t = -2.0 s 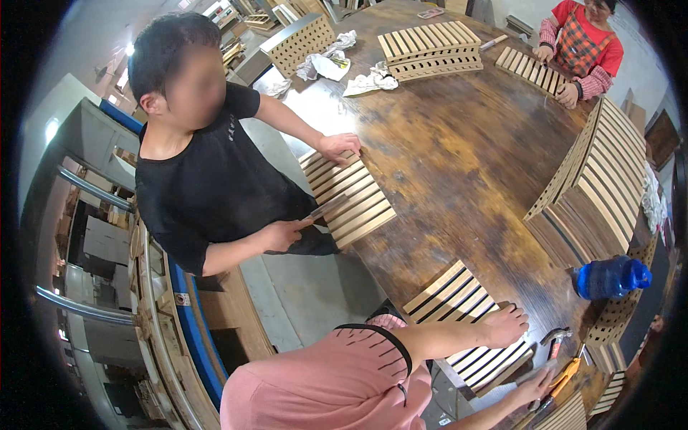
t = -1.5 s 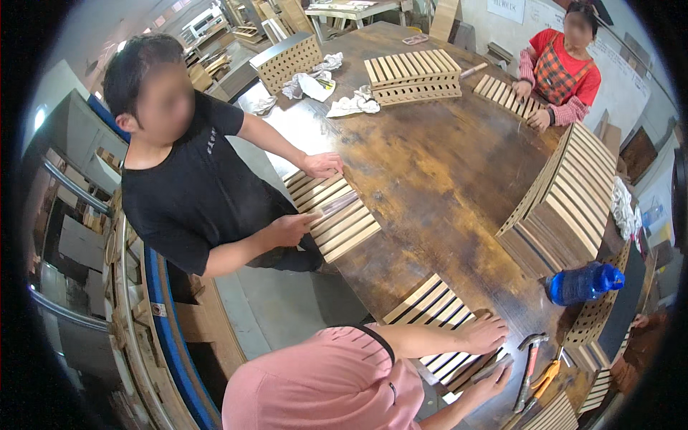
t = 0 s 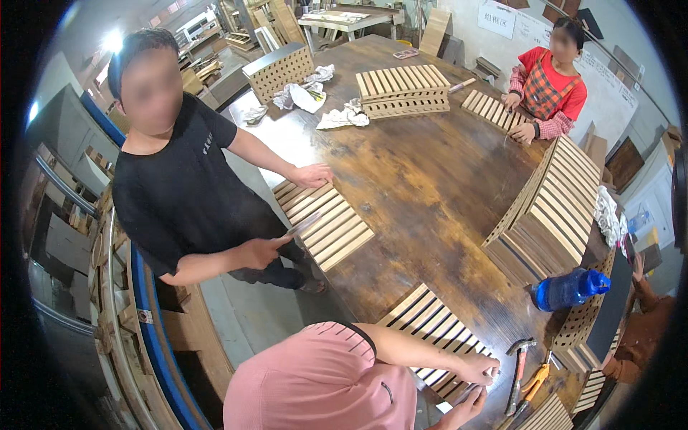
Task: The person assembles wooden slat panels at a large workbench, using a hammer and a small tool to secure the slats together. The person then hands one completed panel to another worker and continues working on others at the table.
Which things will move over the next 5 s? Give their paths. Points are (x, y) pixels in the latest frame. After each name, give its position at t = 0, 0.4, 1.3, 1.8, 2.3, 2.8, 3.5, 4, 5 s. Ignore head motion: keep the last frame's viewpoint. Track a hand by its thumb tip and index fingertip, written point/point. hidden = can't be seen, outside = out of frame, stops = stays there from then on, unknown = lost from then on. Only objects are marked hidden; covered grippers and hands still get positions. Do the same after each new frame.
small folded sandpaper strip: (474, 390) (470, 391) (474, 379) (461, 377) (455, 383) (469, 367) (468, 374) (497, 352) (455, 386)
left hand: (488, 382)/(484, 377) (489, 381)/(486, 378) (481, 336)/(486, 328) (474, 347)/(477, 343) (476, 346)/(477, 341) (474, 345)/(475, 341) (466, 345)/(474, 346) (479, 348)/(478, 344) (478, 349)/(482, 342)
right hand: (478, 385)/(478, 380) (481, 386)/(482, 378) (472, 383)/(479, 377) (459, 380)/(468, 376) (451, 386)/(459, 383) (466, 370)/(474, 368) (467, 377)/(474, 371) (497, 346)/(504, 345) (461, 382)/(468, 380)

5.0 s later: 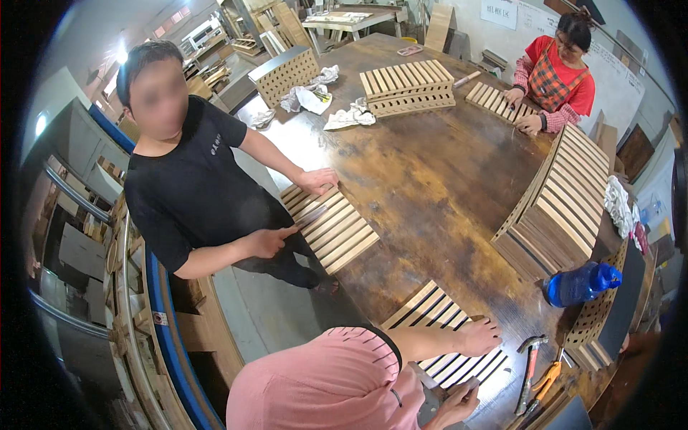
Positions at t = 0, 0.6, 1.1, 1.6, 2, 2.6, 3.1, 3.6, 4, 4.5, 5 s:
small folded sandpaper strip: (464, 387) (491, 366) (507, 350) (480, 378) (506, 346) (493, 360) (462, 388) (497, 352) (429, 415) (467, 385) (501, 352)
right hand: (471, 382)/(478, 381) (492, 363)/(500, 362) (508, 348)/(516, 347) (481, 371)/(486, 371) (506, 345)/(513, 346) (493, 359)/(499, 357) (460, 390)/(469, 389) (494, 354)/(502, 352) (426, 416)/(435, 414) (460, 391)/(474, 386) (493, 357)/(506, 350)

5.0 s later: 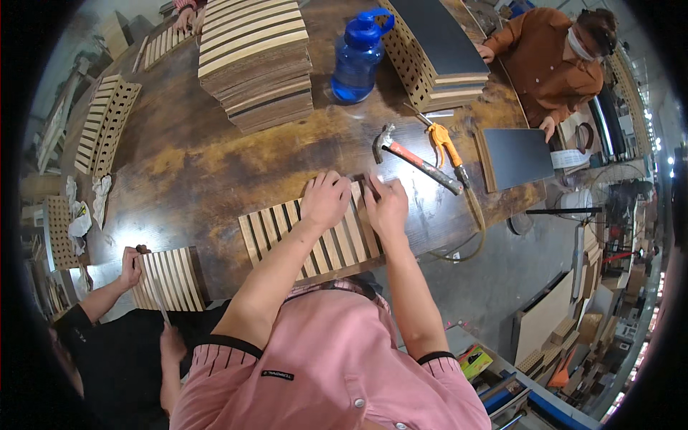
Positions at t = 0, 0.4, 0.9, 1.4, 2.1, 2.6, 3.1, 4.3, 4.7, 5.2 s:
small folded sandpaper strip: (369, 180) (377, 216) (389, 250) (372, 193) (370, 228) (372, 238) (365, 223) (363, 210) (398, 234) (395, 209)
left hand: (347, 189)/(346, 185) (348, 190)/(347, 187) (349, 189)/(348, 186) (348, 187)/(347, 185) (338, 194)/(333, 185) (333, 195)/(334, 187) (331, 193)/(331, 187) (333, 193)/(333, 184) (346, 198)/(344, 185) (347, 192)/(343, 183)
right hand: (369, 191)/(371, 174) (379, 224)/(381, 209) (389, 259)/(394, 244) (374, 203)/(376, 189) (370, 238)/(373, 222) (371, 248)/(375, 233) (368, 236)/(369, 219) (366, 219)/(368, 204) (396, 244)/(398, 226) (392, 218)/(397, 199)

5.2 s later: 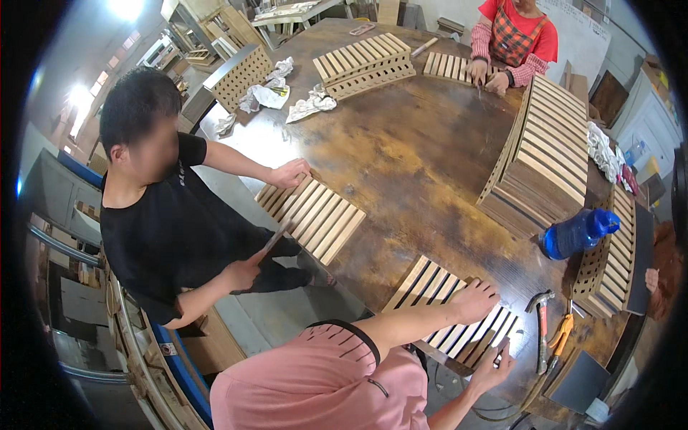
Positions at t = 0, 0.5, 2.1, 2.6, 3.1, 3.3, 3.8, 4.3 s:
small folded sandpaper strip: (502, 347) (492, 342) (500, 333) (499, 332) (492, 329) (496, 333) stops
right hand: (495, 352)/(510, 342) (487, 346)/(500, 340) (496, 336)/(509, 328) (495, 337)/(507, 329) (488, 335)/(500, 328) (491, 337)/(503, 330) (494, 335)/(506, 325) (494, 335)/(507, 325)

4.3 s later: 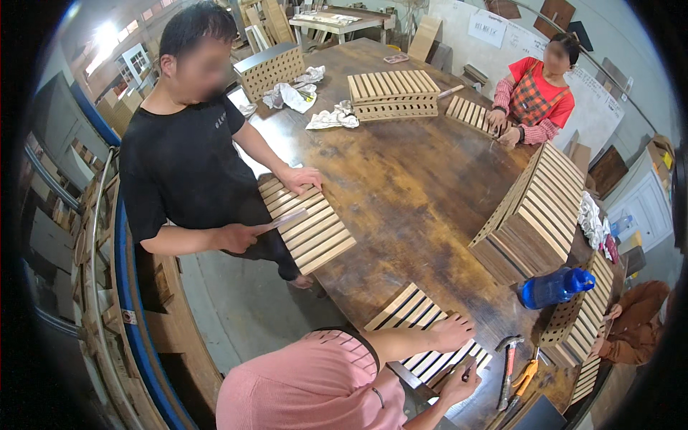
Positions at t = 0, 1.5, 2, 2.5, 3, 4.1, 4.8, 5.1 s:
small folded sandpaper strip: (469, 365) (444, 379) (466, 354) (452, 387) (468, 352) (475, 344) (471, 344) (453, 366)
right hand: (462, 369)/(476, 363) (437, 384)/(450, 379) (461, 358)/(471, 354) (445, 392)/(456, 389) (468, 355)/(471, 352) (475, 348)/(480, 346) (470, 348)/(475, 348) (453, 370)/(457, 368)

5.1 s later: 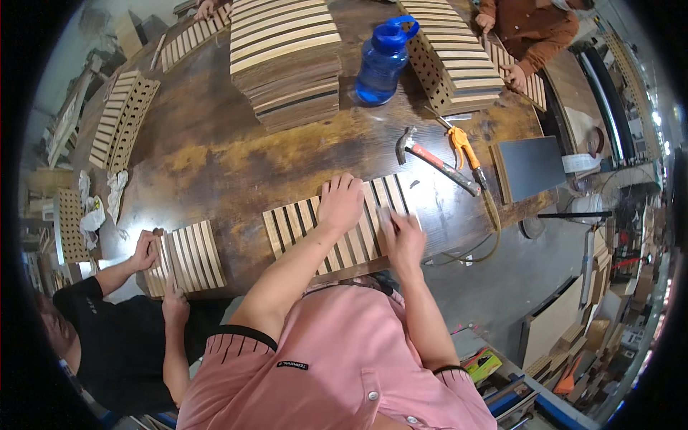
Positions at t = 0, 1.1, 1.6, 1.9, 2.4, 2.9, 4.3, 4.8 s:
small folded sandpaper strip: (384, 217) (386, 225) (390, 239) (370, 171) (413, 252) (387, 203) (381, 242) (382, 236)
left hand: (359, 193)/(358, 185) (359, 192)/(357, 185) (360, 194)/(357, 186) (358, 190)/(358, 183) (359, 191)/(358, 184) (356, 187)/(355, 180) (381, 234)/(378, 240) (384, 237)/(381, 233)
right hand: (388, 221)/(390, 213) (389, 228)/(394, 219) (391, 242)/(394, 233) (376, 172)/(380, 167) (412, 258)/(419, 250) (389, 207)/(392, 197) (384, 251)/(386, 236) (385, 249)/(386, 234)

